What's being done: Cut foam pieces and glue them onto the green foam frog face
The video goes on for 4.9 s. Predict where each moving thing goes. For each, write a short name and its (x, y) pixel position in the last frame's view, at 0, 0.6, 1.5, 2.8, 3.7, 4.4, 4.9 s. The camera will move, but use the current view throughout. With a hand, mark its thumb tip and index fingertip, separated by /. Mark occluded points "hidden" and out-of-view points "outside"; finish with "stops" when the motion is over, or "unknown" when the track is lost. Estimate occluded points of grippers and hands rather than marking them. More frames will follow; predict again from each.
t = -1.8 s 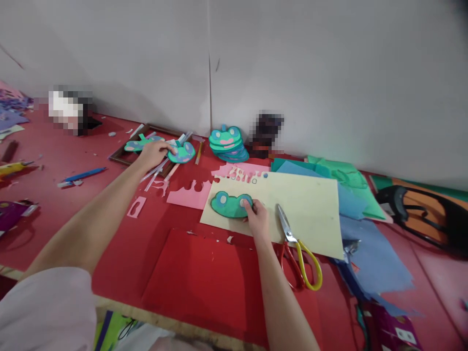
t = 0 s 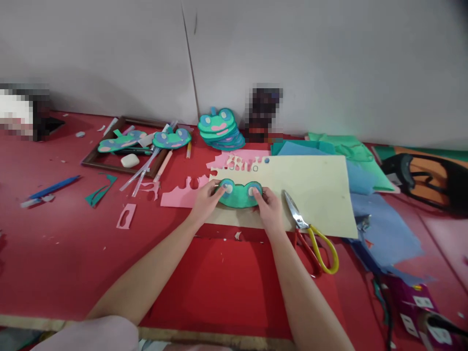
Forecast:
right hand: (253, 188)/(252, 194) (254, 189)/(252, 195) (252, 190)/(253, 197) (252, 191)/(258, 202) (253, 189)/(255, 200) stops

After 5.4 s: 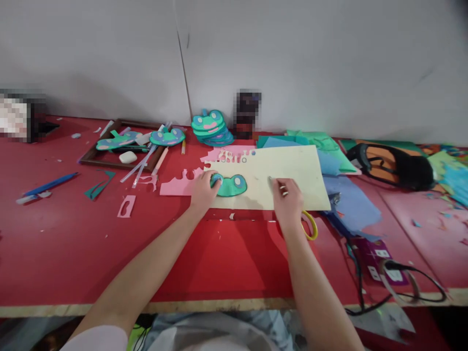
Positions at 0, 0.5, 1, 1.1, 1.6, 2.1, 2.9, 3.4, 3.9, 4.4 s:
blue hot glue gun: (335, 214) (333, 210) (350, 196) (319, 196) (277, 186) (260, 179) (248, 180) stops
left hand: (218, 180)/(218, 174) (210, 179)/(215, 174) (210, 180)/(215, 174) (208, 179)/(215, 174) (214, 191)/(216, 176) (216, 193)/(218, 178) (216, 183)/(217, 182) (217, 184)/(217, 183) (214, 180)/(216, 180) (218, 182)/(219, 182)
right hand: (277, 182)/(274, 184) (330, 217)/(338, 211) (342, 209)/(350, 198) (323, 211)/(324, 198) (279, 195)/(278, 200) (258, 177)/(250, 187) (247, 180)/(244, 196) (245, 180)/(243, 197) (245, 182)/(242, 199) (249, 179)/(245, 196)

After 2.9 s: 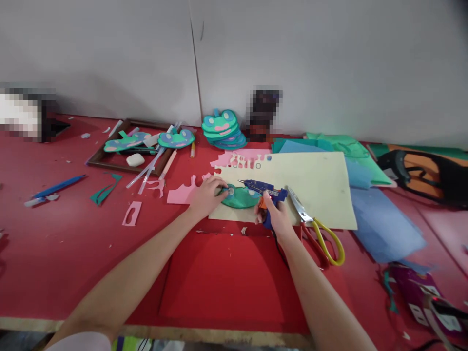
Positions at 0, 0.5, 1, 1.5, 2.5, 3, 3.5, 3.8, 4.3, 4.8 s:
blue hot glue gun: (265, 191) (264, 190) (261, 192) (264, 190) (260, 197) (257, 199) (258, 199) (258, 199) stops
right hand: (264, 191)/(259, 208) (261, 191)/(257, 208) (261, 192)/(256, 211) (265, 190)/(260, 208) (253, 201)/(258, 220) (250, 205)/(258, 220) (250, 203)/(257, 220) (251, 204)/(258, 221) (252, 206)/(260, 222) (253, 206)/(262, 224)

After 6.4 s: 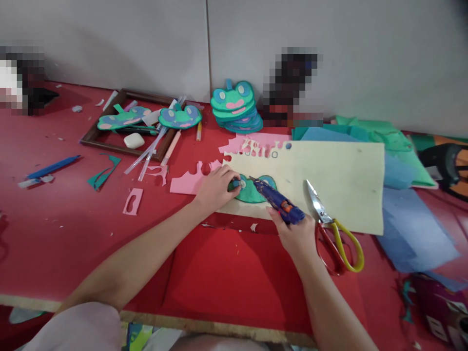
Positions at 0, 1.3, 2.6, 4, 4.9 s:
blue hot glue gun: (278, 200) (272, 199) (289, 193) stops
right hand: (270, 207)/(276, 217) (264, 204)/(271, 218) (278, 199)/(278, 212) stops

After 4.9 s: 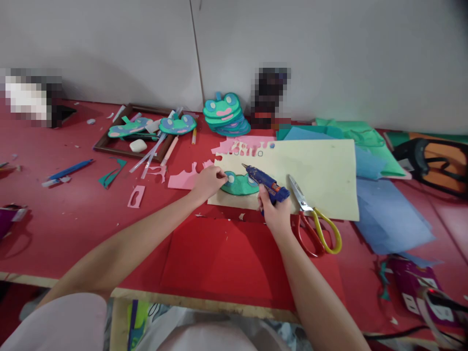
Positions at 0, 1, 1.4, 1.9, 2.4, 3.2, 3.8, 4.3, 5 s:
blue hot glue gun: (267, 183) (267, 184) (267, 182) (267, 182) (267, 182) (275, 178) (282, 176) stops
left hand: (226, 178)/(224, 181) (225, 182)/(229, 177) (226, 195)/(232, 179) (228, 197)/(233, 181) (230, 197)/(232, 179) (234, 197)/(232, 179) (227, 173)/(232, 168) (246, 182)/(248, 180) (245, 181)/(247, 181)
right hand: (259, 188)/(262, 200) (259, 189)/(261, 201) (260, 188)/(261, 201) (259, 188)/(261, 201) (260, 187)/(260, 200) (270, 181)/(266, 196) (274, 178)/(270, 194) stops

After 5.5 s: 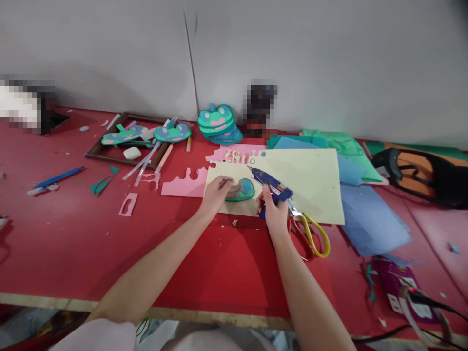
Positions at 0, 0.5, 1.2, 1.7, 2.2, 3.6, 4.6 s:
blue hot glue gun: (271, 182) (260, 187) (263, 188) (260, 188) (254, 193) stops
left hand: (232, 181)/(236, 181) (223, 179)/(227, 178) (225, 184)/(225, 185) stops
right hand: (265, 185)/(261, 200) (256, 192)/(255, 207) (259, 191)/(258, 207) (255, 192)/(256, 207) (248, 198)/(256, 214) stops

